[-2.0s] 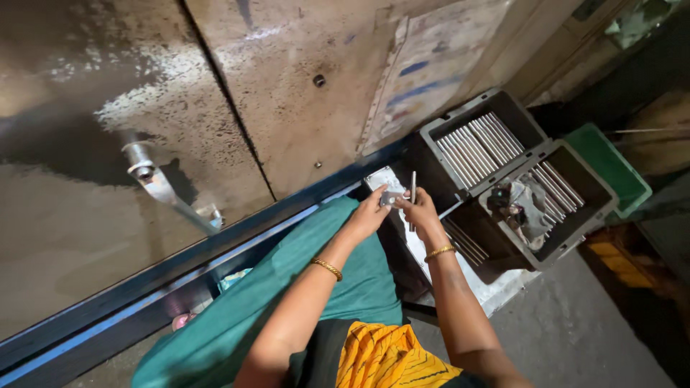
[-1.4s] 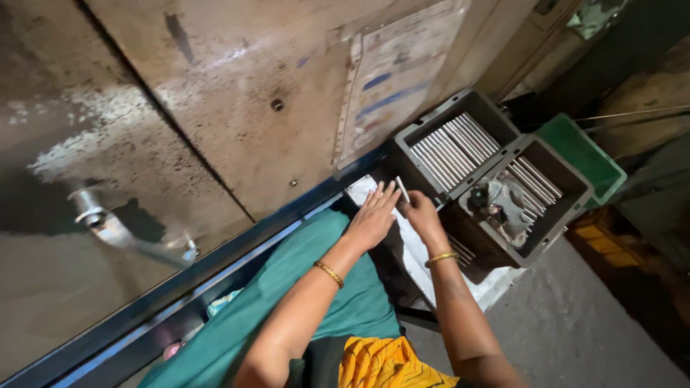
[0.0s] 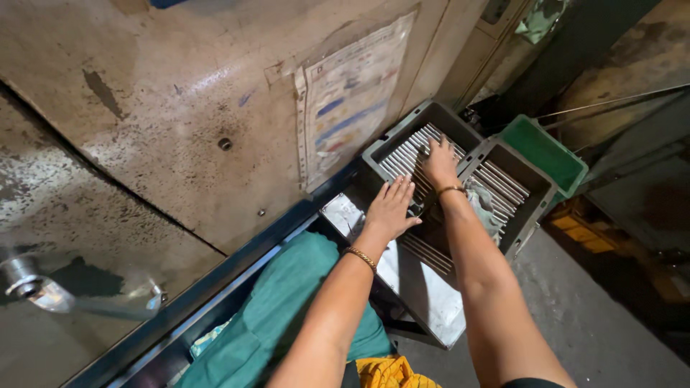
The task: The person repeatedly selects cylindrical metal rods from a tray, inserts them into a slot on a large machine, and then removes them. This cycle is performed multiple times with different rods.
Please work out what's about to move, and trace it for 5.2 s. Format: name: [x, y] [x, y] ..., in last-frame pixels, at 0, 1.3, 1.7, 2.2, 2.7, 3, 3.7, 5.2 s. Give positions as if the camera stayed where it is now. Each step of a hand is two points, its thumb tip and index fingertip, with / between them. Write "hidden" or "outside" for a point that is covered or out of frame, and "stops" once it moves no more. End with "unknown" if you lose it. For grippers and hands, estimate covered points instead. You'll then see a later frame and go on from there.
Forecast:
grey patterned rag: [481, 208] [429, 172] [420, 181] stops
handful of metal rods: hidden hidden hidden hidden hidden hidden [493, 222] [421, 261]
left hand: [420, 220]/[411, 183] [436, 192]/[460, 173] [478, 235]/[487, 207] [468, 223]/[476, 195] [469, 232]/[479, 199] [463, 227]/[477, 201] [463, 218]/[484, 197] [396, 254]/[402, 248]
right hand: [422, 154]/[430, 135] [464, 205]/[466, 184] [469, 223]/[482, 200] [471, 223]/[479, 201] [468, 227]/[478, 210] [465, 222]/[475, 210] [465, 225]/[478, 205] [413, 275]/[420, 267]

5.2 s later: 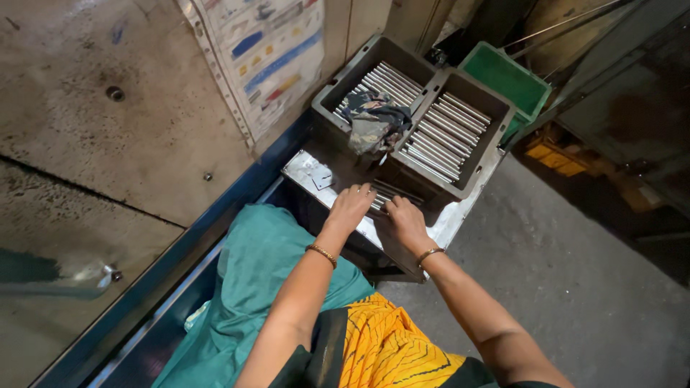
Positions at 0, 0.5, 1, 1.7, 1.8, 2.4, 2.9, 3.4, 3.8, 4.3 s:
handful of metal rods: [379, 202] [368, 210] [373, 229] stops
dull steel rod: hidden hidden [366, 197] [336, 193] [325, 197] [260, 191] [168, 205] outside outside outside
left hand: [364, 203]/[369, 196] [358, 217]/[359, 189] [363, 203]/[360, 164] [326, 174]/[321, 155] [312, 171]/[303, 152] [210, 173]/[206, 168] [98, 222]/[95, 203] outside outside outside
right hand: [382, 220]/[387, 211] [374, 223]/[380, 216] [372, 205]/[374, 197] [337, 189]/[330, 174] [323, 190]/[315, 167] [219, 205]/[215, 199] [124, 224]/[97, 211] outside outside outside

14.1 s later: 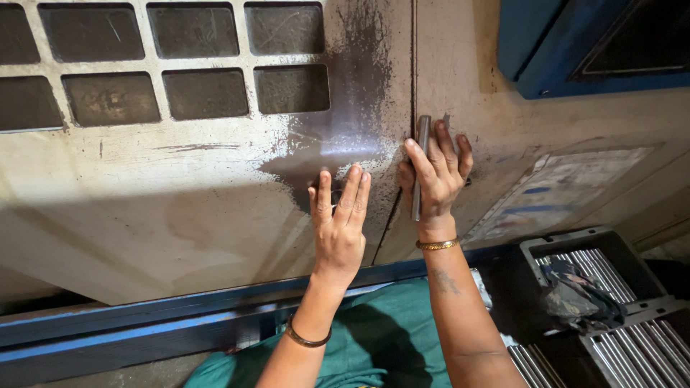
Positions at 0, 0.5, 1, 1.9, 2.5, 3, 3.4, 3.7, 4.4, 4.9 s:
sliding machine door with windows: [209, 158] [209, 158] [209, 158] [209, 158] [209, 158] [209, 158] [209, 158] [209, 157] [190, 162] [175, 163]
right hand: [401, 158]/[408, 140] [399, 159]/[407, 140] [400, 160]/[408, 141] [400, 158]/[408, 141] [408, 156]/[409, 140] [410, 160]/[407, 142] [412, 158]/[407, 141] [413, 158]/[406, 143] [396, 158]/[410, 149] [383, 167]/[414, 151]

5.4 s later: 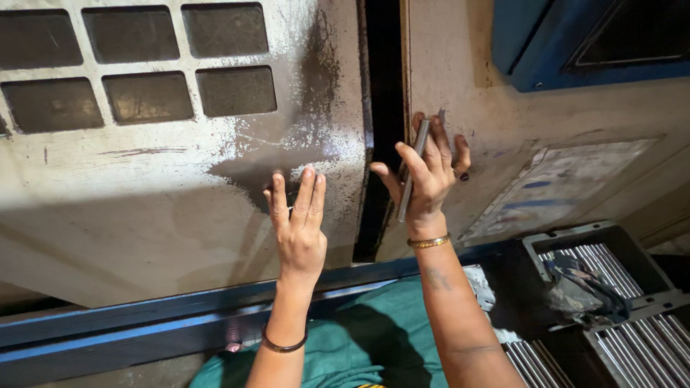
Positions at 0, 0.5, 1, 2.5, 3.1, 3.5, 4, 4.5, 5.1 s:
right hand: [371, 161]/[400, 143] [376, 158]/[400, 144] [377, 159]/[400, 145] [380, 155]/[399, 145] stops

